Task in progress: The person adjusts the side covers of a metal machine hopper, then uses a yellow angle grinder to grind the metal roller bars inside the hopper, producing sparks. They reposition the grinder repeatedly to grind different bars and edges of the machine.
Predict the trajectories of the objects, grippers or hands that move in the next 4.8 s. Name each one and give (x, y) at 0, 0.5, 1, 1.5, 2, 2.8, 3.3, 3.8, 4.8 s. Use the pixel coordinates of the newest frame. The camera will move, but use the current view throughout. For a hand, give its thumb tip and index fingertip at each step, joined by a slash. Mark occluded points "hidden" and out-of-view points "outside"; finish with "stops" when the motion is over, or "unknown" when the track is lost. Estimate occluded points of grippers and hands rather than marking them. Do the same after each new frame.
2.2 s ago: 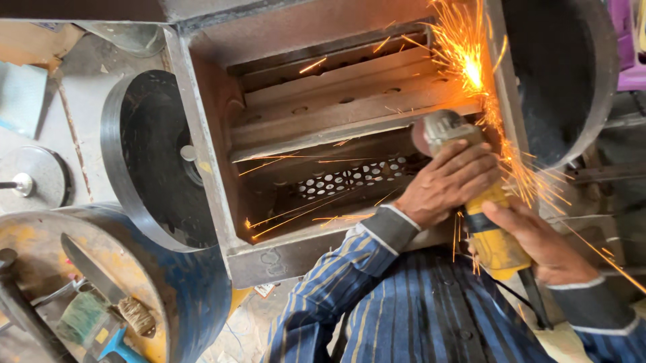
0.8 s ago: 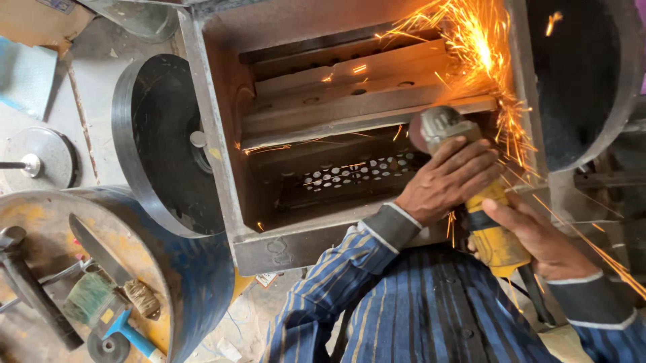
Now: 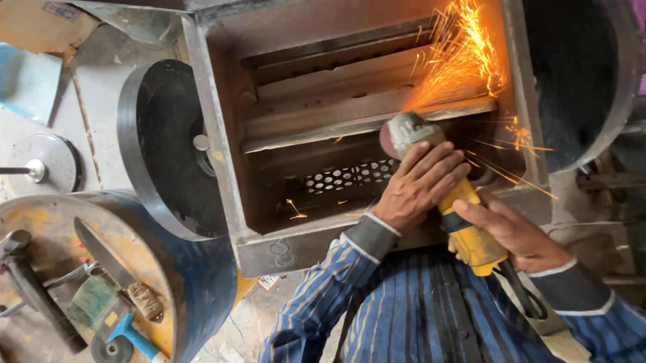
yellow angle grinder: (451, 194) (464, 199) (456, 196) (438, 191) (449, 193) (440, 192) (468, 196) (393, 194) (494, 202)
left hand: (444, 188)/(467, 161) (457, 197)/(484, 169) (451, 193)/(477, 167) (432, 186)/(454, 162) (445, 190)/(468, 164) (437, 188)/(459, 163) (464, 196)/(491, 172) (387, 187)/(402, 161) (486, 198)/(521, 176)
right hand: (466, 207)/(451, 198) (474, 210)/(466, 210) (470, 210)/(458, 194) (451, 203)/(439, 203) (460, 206)/(448, 197) (453, 207)/(441, 208) (484, 213)/(470, 204) (402, 207)/(398, 216) (499, 216)/(485, 207)

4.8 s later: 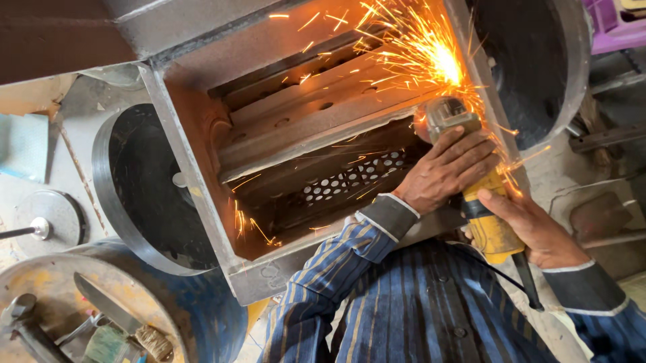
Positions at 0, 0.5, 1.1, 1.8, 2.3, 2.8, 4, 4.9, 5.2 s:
yellow angle grinder: (477, 182) (480, 181) (458, 176) (386, 150) (398, 158) (403, 164) (381, 162) (389, 164) (398, 163)
black metal flywheel: (159, 190) (159, 190) (159, 190) (150, 179) (154, 183) (164, 185) (158, 184) stops
left hand: (469, 179)/(499, 152) (471, 177)/(502, 152) (455, 182)/(488, 163) (118, 158)/(84, 127) (127, 184)/(78, 168) (76, 160)/(63, 160) (383, 215)/(357, 145) (385, 201)/(370, 145) (389, 201)/(382, 143)
right hand: (485, 195)/(471, 187) (487, 195)/(477, 186) (463, 185)/(444, 188) (393, 179)/(376, 159) (398, 183)/(384, 155) (399, 192)/(394, 165) (362, 157)/(359, 149) (374, 163)/(378, 148) (394, 154)/(380, 148)

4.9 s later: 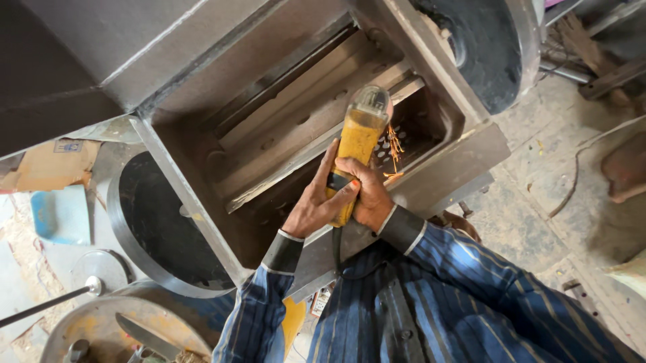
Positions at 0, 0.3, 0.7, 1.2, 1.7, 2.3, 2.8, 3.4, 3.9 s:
yellow angle grinder: (355, 151) (365, 149) (369, 147) (371, 146) (374, 146) (359, 145) (353, 143) (356, 136) (361, 140)
left hand: (358, 187)/(336, 139) (363, 186)/(347, 134) (363, 185)/(347, 132) (364, 184)/(350, 133) (367, 185)/(351, 129) (358, 185)/(339, 132) (351, 178)/(336, 127) (356, 172)/(339, 124) (363, 171)/(349, 119)
right hand: (340, 153)/(342, 140) (359, 142)/(347, 139) (364, 135)/(354, 134) (365, 132)/(351, 132) (368, 129)/(356, 126) (358, 133)/(343, 132) (351, 126)/(336, 129) (353, 123)/(334, 125) (360, 122)/(343, 124)

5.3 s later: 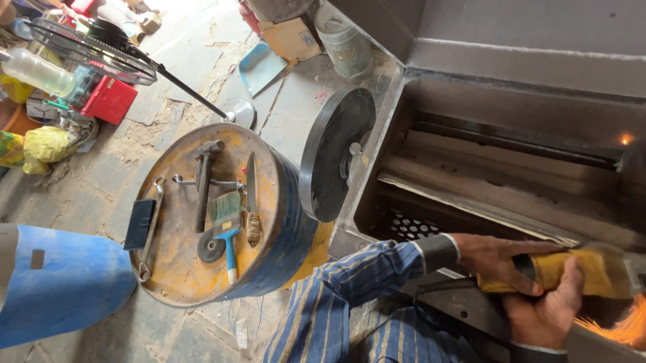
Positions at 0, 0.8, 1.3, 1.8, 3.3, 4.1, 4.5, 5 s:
yellow angle grinder: (560, 272) (551, 272) (551, 282) (571, 295) (567, 297) (565, 298) (543, 284) (573, 304)
left hand: (538, 294)/(560, 248) (528, 292)/(546, 249) (538, 307)/(550, 257) (549, 316)/(560, 267) (541, 319)/(556, 268) (533, 316)/(552, 268) (522, 308)/(541, 262) (542, 323)/(568, 274)
right hand: (579, 262)/(555, 243) (562, 256)/(543, 243) (562, 264)/(547, 253) (592, 277)/(573, 265) (578, 282)/(569, 269) (579, 284)/(565, 269) (556, 271)/(547, 258) (587, 291)/(575, 277)

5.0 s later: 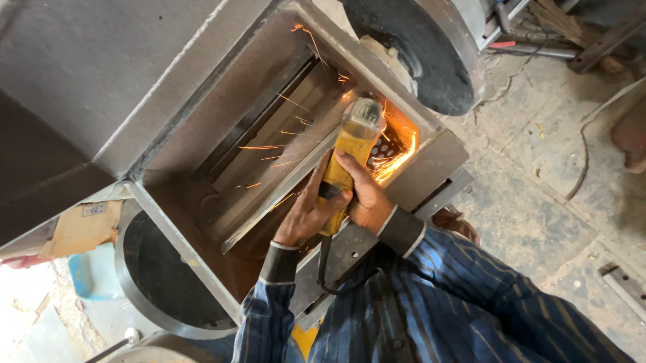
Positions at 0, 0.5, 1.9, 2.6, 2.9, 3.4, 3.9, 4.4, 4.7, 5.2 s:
yellow angle grinder: (347, 163) (345, 162) (334, 169) (336, 167) (349, 164) (333, 168) (347, 162) (330, 176) (340, 166) (330, 174)
left hand: (349, 197)/(329, 151) (345, 197)/(325, 153) (336, 200)/(317, 156) (339, 201)/(318, 157) (349, 197)/(328, 149) (337, 201)/(317, 157) (348, 196)/(327, 151) (335, 208)/(316, 164) (342, 200)/(322, 155) (333, 207)/(314, 161)
right hand: (339, 151)/(332, 148) (336, 151)/(329, 148) (327, 158)/(320, 155) (330, 158)/(320, 158) (343, 152)/(334, 151) (327, 157)/(319, 157) (341, 151)/(331, 150) (325, 167)/(318, 166) (333, 157)/(325, 158) (324, 163)/(316, 163)

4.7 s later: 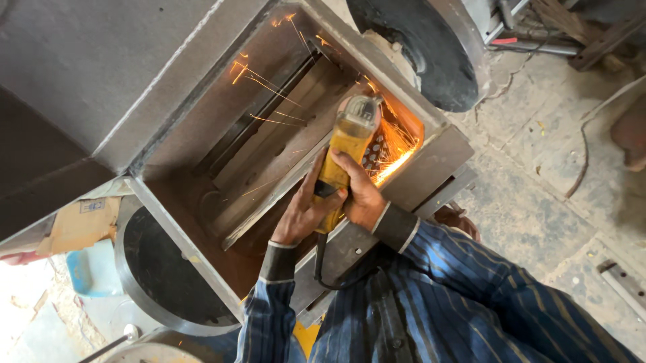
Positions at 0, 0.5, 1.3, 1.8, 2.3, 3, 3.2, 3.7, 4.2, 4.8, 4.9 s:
yellow angle grinder: (342, 161) (331, 169) (334, 163) (326, 170) (328, 176) (321, 175) (334, 171) (326, 175) (318, 177) (328, 171) (332, 168)
left hand: (344, 195)/(323, 151) (334, 202)/(316, 156) (337, 199)/(316, 153) (329, 204)/(309, 159) (332, 209)/(310, 162) (325, 209)/(306, 164) (333, 207)/(314, 159) (327, 211)/(306, 165) (321, 212)/(302, 168) (328, 207)/(309, 162) (332, 204)/(312, 159)
right hand: (335, 152)/(326, 153) (326, 159)/(317, 158) (330, 152)/(318, 156) (321, 159)/(310, 161) (324, 161)/(312, 164) (317, 163)/(306, 167) (329, 159)/(317, 162) (319, 165)/(307, 168) (313, 168)/(303, 170) (322, 162)/(311, 165) (326, 159)/(315, 163)

